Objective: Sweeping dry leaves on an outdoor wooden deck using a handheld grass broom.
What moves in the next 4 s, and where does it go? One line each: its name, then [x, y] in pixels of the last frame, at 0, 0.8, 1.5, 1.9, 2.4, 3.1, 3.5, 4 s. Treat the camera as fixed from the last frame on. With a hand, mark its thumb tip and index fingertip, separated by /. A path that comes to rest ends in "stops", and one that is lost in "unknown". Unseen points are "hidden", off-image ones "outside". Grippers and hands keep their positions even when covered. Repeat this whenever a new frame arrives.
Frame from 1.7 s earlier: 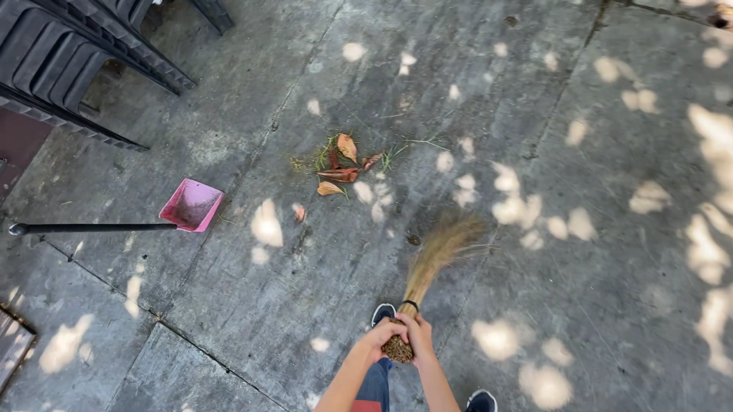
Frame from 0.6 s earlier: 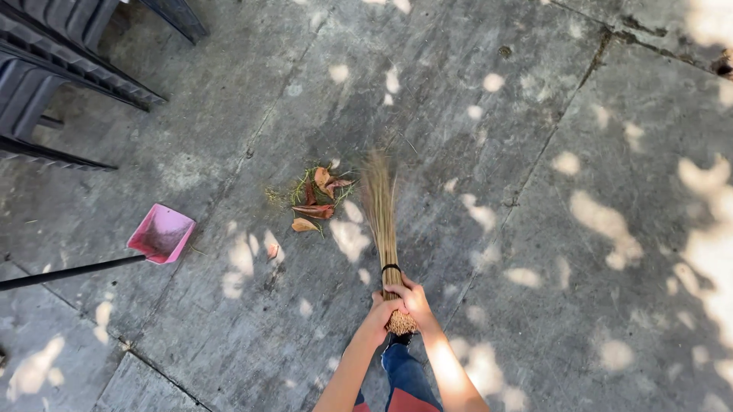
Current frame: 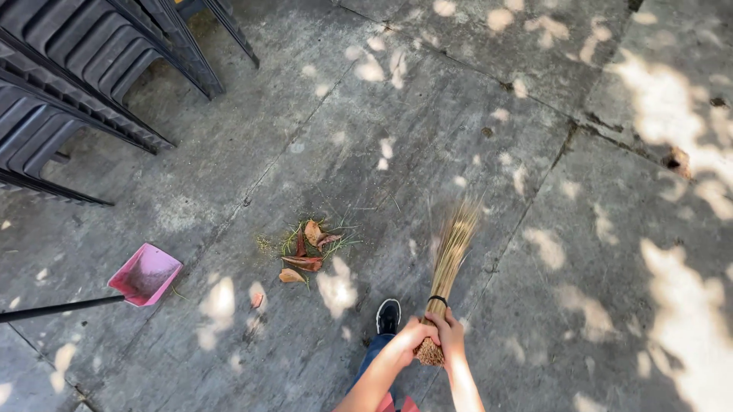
grass broom: [446, 277] [410, 148] [336, 141] [302, 271] [330, 234] [318, 264] [298, 245] [263, 280]
large orange leaf: [313, 232] [313, 232] [313, 232] [313, 232] [301, 228] [301, 162] stops
long red-brown leaf: [302, 262] [302, 262] [302, 262] [302, 262] [278, 260] [248, 226] stops
clump of green twigs: [293, 240] [293, 240] [293, 240] [293, 240] [251, 251] [295, 207] stops
left hand: [434, 338]/[429, 328] [428, 203]/[423, 200] [398, 165]/[384, 171] [372, 239]/[364, 253] [375, 229]/[367, 240] [357, 239]/[352, 254] [360, 222]/[353, 235] [297, 281]/[295, 294]
right hand: [431, 317]/[433, 311] [405, 174]/[420, 176] [375, 164]/[371, 156] [353, 252]/[343, 253] [362, 236]/[363, 226] [343, 261]/[351, 260] [339, 232]/[334, 230] [284, 291]/[294, 281]

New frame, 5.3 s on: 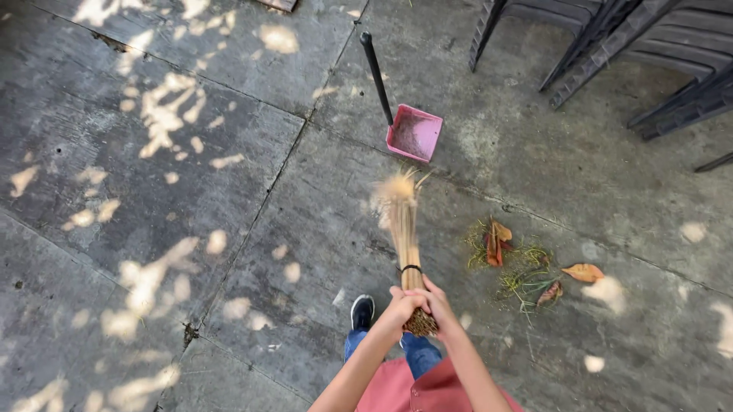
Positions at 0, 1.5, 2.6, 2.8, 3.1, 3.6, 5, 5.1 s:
grass broom: [407, 246] [402, 324] [413, 266] [424, 236] [428, 173] [450, 173] [330, 175] [307, 175]
left hand: [424, 304]/[408, 297] [396, 406]/[375, 369] [380, 296]/[383, 300] [377, 269]/[382, 271] [401, 227]/[397, 214] [414, 218]/[412, 213] [324, 288]/[321, 252] [314, 294]/[308, 253]
right hand: [413, 293]/[421, 277] [388, 375]/[403, 365] [388, 286]/[385, 285] [390, 261]/[395, 256] [402, 210]/[413, 207] [416, 207]/[437, 208] [304, 252]/[337, 236] [291, 257]/[326, 235]

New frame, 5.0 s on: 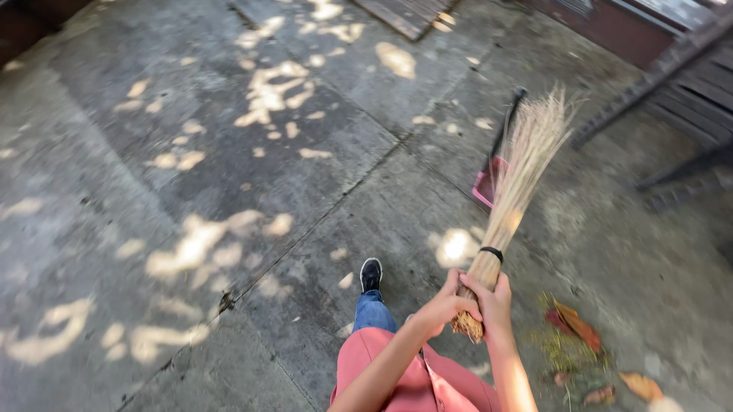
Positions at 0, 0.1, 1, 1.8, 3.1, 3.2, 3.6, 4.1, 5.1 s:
grass broom: [508, 213] [491, 207] [295, 151] [128, 245] outside outside outside outside outside
left hand: [479, 317]/[471, 280] [472, 320]/[460, 277] [331, 277]/[316, 235] [217, 284]/[202, 276] outside outside outside outside outside
right hand: [459, 275]/[481, 269] [449, 276]/[476, 265] [298, 246]/[321, 211] [191, 286]/[193, 271] outside outside outside outside outside

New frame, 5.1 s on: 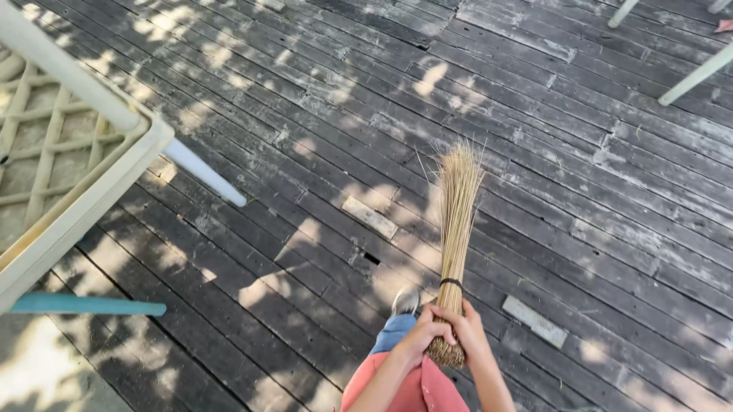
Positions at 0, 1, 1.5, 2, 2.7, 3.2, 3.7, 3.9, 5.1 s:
grass broom: [455, 250] outside outside outside outside outside outside outside outside
left hand: [447, 337]/[449, 311] [523, 12]/[517, 14] outside outside outside outside outside outside outside
right hand: [439, 311]/[445, 300] outside/[517, 2] outside outside outside outside outside outside outside

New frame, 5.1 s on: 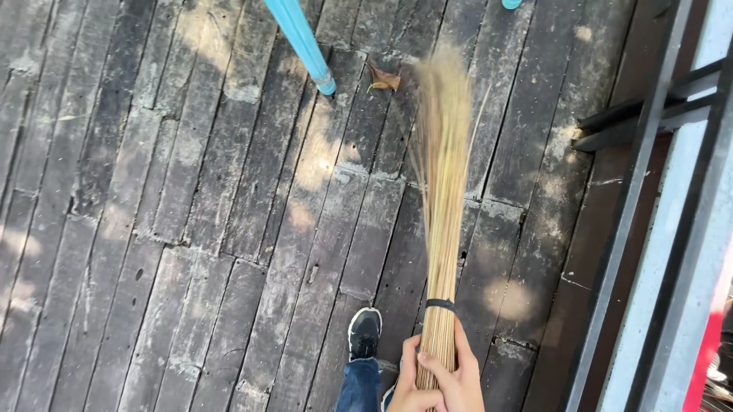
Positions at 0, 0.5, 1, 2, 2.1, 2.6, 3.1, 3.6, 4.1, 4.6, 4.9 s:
grass broom: [443, 240] [391, 221] [394, 246] [269, 303] [253, 312] [161, 363] [165, 356] [231, 313] outside [388, 405] [273, 393]
curled brown leaf: [384, 79] [349, 118] [152, 272] stops
left hand: [434, 402]/[429, 338] [413, 365]/[399, 314] [393, 328]/[409, 329] [317, 363]/[323, 355] [296, 372]/[308, 363] outside/[249, 402] outside/[224, 406] outside outside outside outside
right hand: [425, 360]/[444, 316] [396, 328]/[411, 290] [371, 354]/[407, 302] outside/[296, 353] outside/[279, 351] outside/[215, 402] outside/[203, 390] outside outside outside outside

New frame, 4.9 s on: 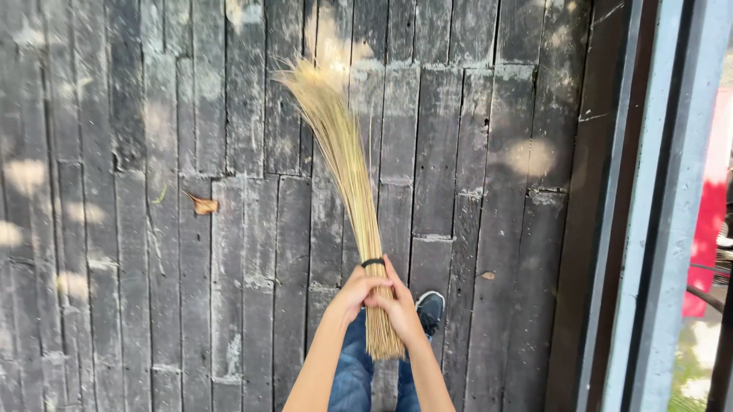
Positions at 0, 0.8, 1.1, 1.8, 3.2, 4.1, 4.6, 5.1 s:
grass broom: [360, 206] [401, 281] [462, 369] outside outside [314, 332] outside outside
left hand: [394, 282]/[379, 270] [394, 373]/[394, 344] outside outside outside outside/[248, 375] outside outside
right hand: [366, 302]/[381, 255] [374, 393]/[403, 350] outside outside outside [228, 382]/[280, 371] outside outside

